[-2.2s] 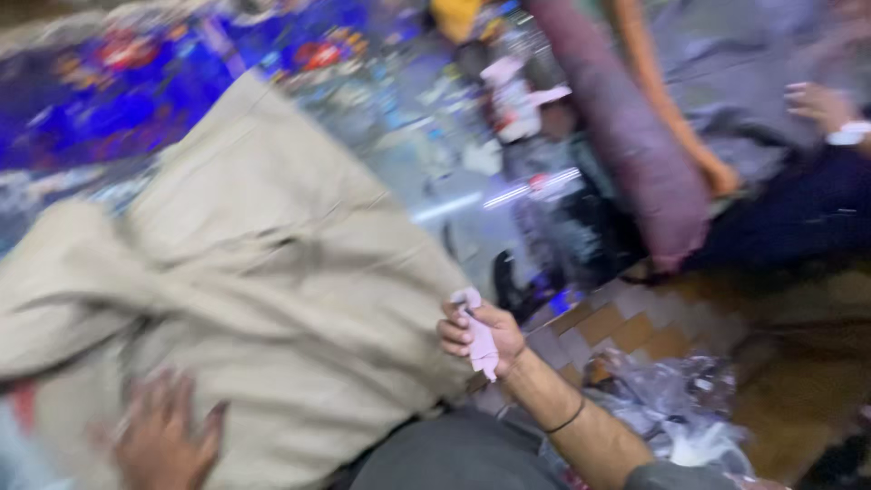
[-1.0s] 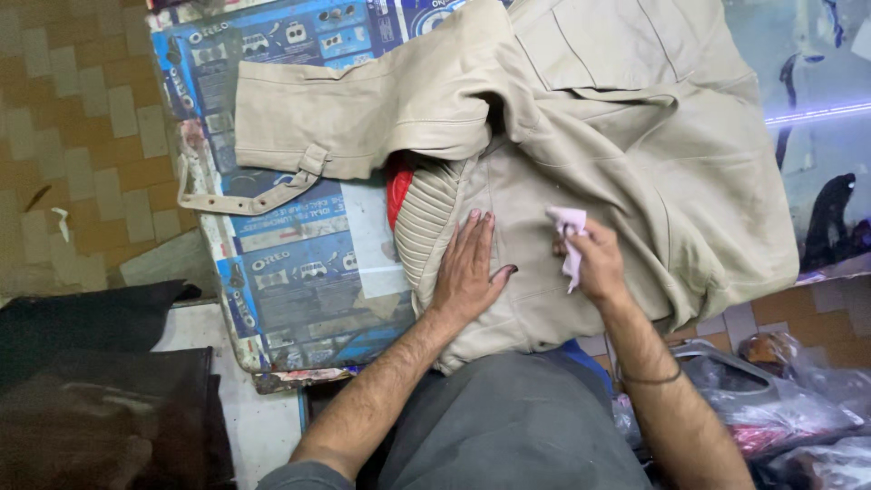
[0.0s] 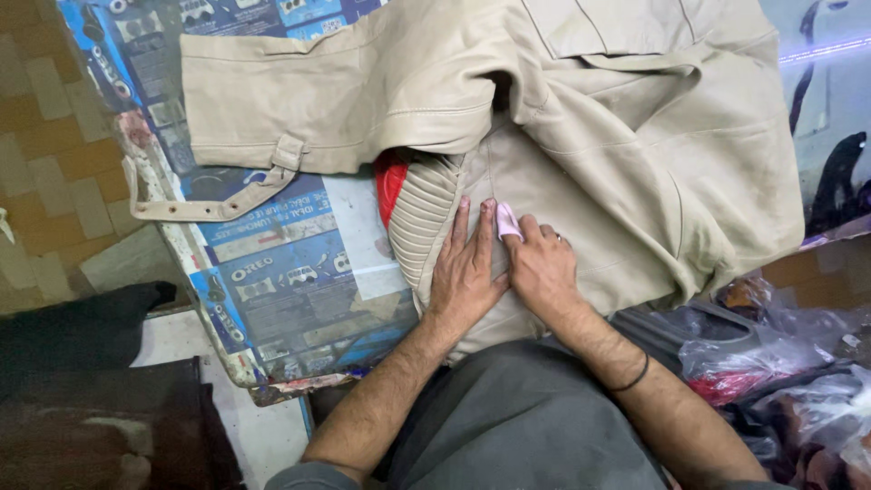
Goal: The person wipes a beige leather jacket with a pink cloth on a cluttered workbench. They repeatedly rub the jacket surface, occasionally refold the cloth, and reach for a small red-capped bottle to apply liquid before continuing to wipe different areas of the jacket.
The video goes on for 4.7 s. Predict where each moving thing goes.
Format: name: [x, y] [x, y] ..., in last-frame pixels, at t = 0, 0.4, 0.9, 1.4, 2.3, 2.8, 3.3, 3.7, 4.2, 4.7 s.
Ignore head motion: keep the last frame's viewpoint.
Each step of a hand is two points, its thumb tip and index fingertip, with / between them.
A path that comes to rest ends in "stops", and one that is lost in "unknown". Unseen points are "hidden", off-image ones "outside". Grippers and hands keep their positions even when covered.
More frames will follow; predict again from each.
pink cloth: [506, 220] [514, 235] [516, 233] [510, 212] [531, 243] [532, 200] [534, 239] [535, 252] [591, 171] [619, 139]
left hand: [509, 275]/[488, 204] [512, 275]/[489, 199] [515, 272]/[492, 198] [515, 272]/[495, 197] [525, 272]/[500, 193] [525, 275]/[504, 194] [528, 276]/[502, 195] [531, 275]/[507, 196] [537, 274]/[510, 194] [537, 271]/[510, 192]
right hand: [518, 261]/[511, 243] [522, 263]/[514, 238] [521, 257]/[515, 233] [523, 261]/[519, 239] [534, 260]/[525, 232] [539, 250]/[535, 227] [541, 256]/[533, 224] [543, 267]/[534, 250] [603, 205]/[600, 176] [611, 184]/[609, 173]

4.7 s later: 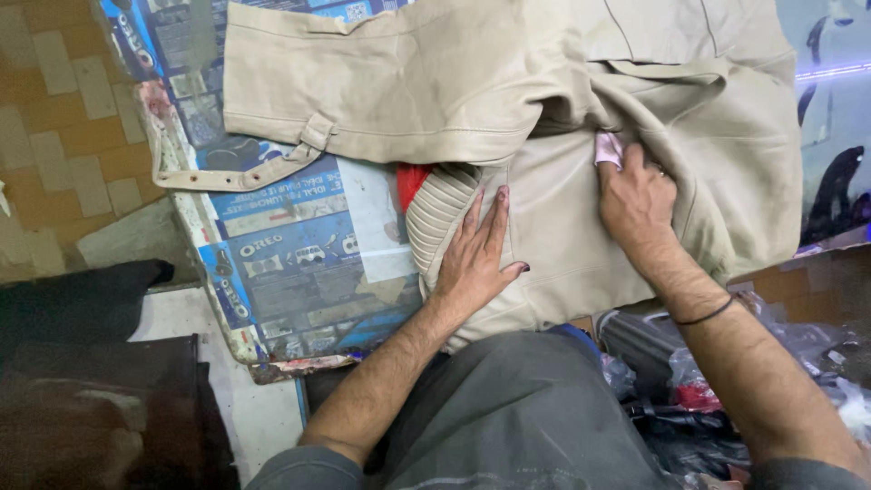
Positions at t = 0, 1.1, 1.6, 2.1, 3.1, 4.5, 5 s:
pink cloth: [608, 150] [600, 182] [528, 242] [518, 228] [524, 261] [511, 240] [507, 202]
left hand: [522, 271]/[501, 192] [522, 273]/[503, 192] [520, 273]/[501, 192] [519, 270]/[500, 189] [499, 263]/[495, 190] [503, 269]/[498, 195] [503, 270]/[498, 195]
right hand: [598, 192]/[597, 182] [591, 239]/[583, 220] [542, 265]/[533, 251] [526, 260]/[522, 244] [533, 287]/[522, 268] [512, 270]/[511, 252] [508, 247]/[508, 226]

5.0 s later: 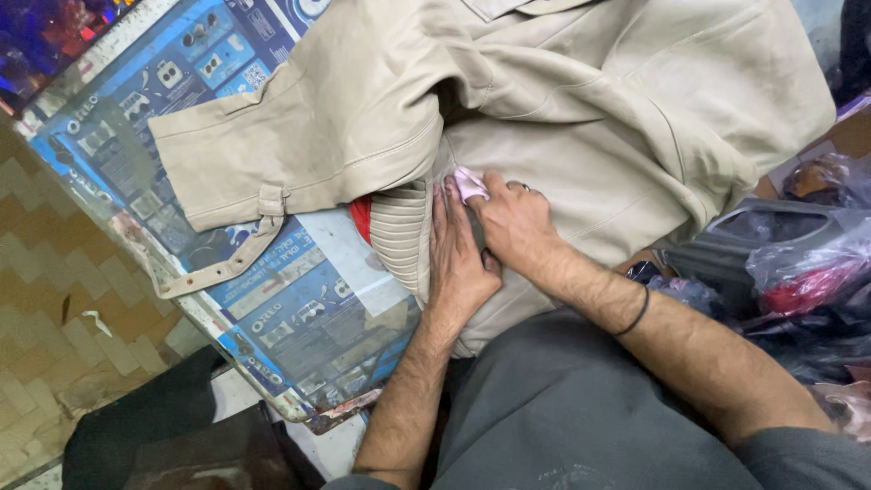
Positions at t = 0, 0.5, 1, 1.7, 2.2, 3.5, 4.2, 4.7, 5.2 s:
pink cloth: [470, 184] [474, 183] [525, 198] [560, 265] [565, 270] [563, 290] [558, 294] [570, 290] [584, 265]
left hand: [488, 255]/[449, 185] [491, 255]/[449, 185] [486, 246]/[443, 186] [522, 256]/[524, 242] [528, 260]/[521, 235] [541, 264]/[545, 239] [547, 269]/[558, 250] [577, 254]/[574, 246] [572, 256]/[579, 235]
right hand: [487, 229]/[480, 207] [491, 223]/[482, 203] [510, 189]/[497, 183] [581, 243]/[547, 242] [585, 255]/[577, 258] [588, 284]/[575, 270] [581, 285]/[559, 276] [588, 282]/[582, 276] [597, 253]/[590, 243]

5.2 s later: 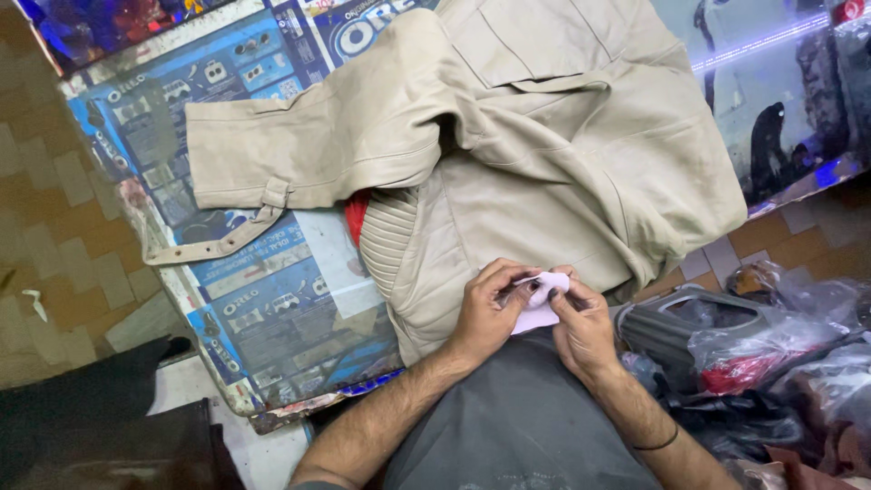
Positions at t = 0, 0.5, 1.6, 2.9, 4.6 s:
pink cloth: [540, 299] [545, 288] [543, 260] [833, 25] [831, 23]
left hand: [530, 287]/[538, 270] [534, 285]/[536, 270] [517, 247]/[515, 236] [435, 257]/[426, 243] [443, 241]/[438, 227]
right hand: [553, 293]/[548, 284] [565, 286]/[552, 280] [570, 233]/[550, 224] [838, 47]/[815, 35] [825, 16]/[825, 8]

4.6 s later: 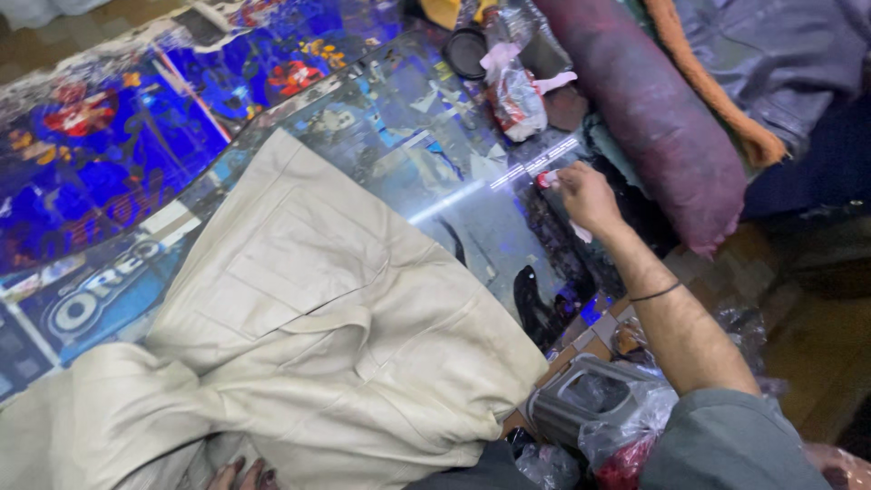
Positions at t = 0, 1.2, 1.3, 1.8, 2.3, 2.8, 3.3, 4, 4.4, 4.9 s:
pink cloth: [561, 188] [447, 435] [399, 486] [366, 451] [375, 437] [375, 438] [351, 469] [308, 446] stops
beige leather jacket: [299, 361] [299, 361] [299, 361] [305, 368] [296, 375] [301, 380] [326, 358] [307, 376] [312, 370] [321, 367]
left hand: [267, 464]/[258, 449] [255, 460]/[252, 439] [262, 469]/[256, 441] [265, 463]/[255, 438] [235, 455]/[222, 422] [246, 459]/[242, 414] [256, 393]/[280, 362] [241, 414]/[260, 377] [249, 411]/[261, 374] [248, 403]/[266, 369]
right hand: [554, 184]/[553, 177] [431, 396]/[417, 393] [377, 447]/[360, 451] [343, 415]/[325, 414] [357, 401]/[337, 397] [360, 406]/[350, 401] [340, 444]/[334, 433] [326, 468]/[304, 450] [320, 466]/[301, 449] [318, 467]/[298, 450]

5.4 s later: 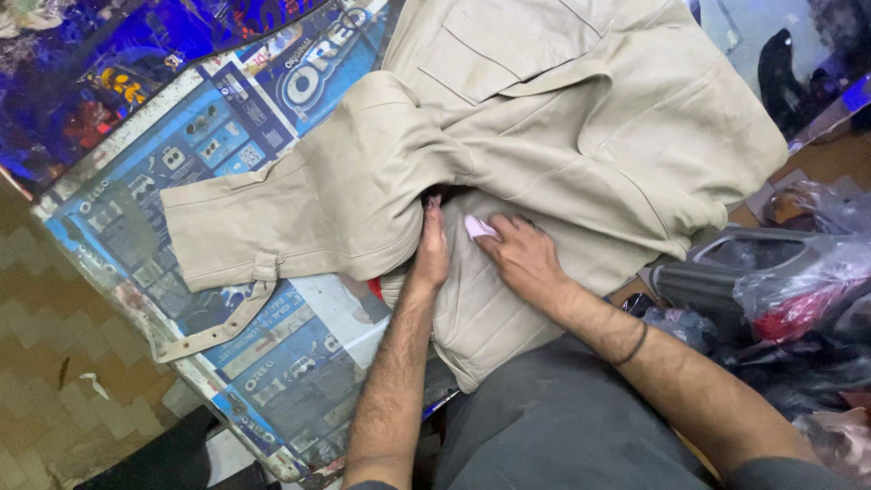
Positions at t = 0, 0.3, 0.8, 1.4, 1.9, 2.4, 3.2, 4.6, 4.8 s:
pink cloth: [479, 227] [496, 252] [511, 272] [494, 251] [504, 258] [528, 277] [491, 216] [528, 258] [504, 227]
left hand: [425, 207]/[437, 183] [424, 207]/[435, 187] [457, 209]/[442, 188] [484, 277]/[455, 204] [486, 274]/[453, 203] [500, 282]/[462, 219] [503, 284]/[454, 214] stops
right hand: [494, 249]/[476, 233] [506, 269]/[489, 253] [530, 292]/[508, 276] [519, 276]/[497, 261] [529, 285]/[505, 268] [552, 300]/[524, 282] [514, 251]/[495, 234] [544, 277]/[524, 264] [533, 260]/[509, 246]

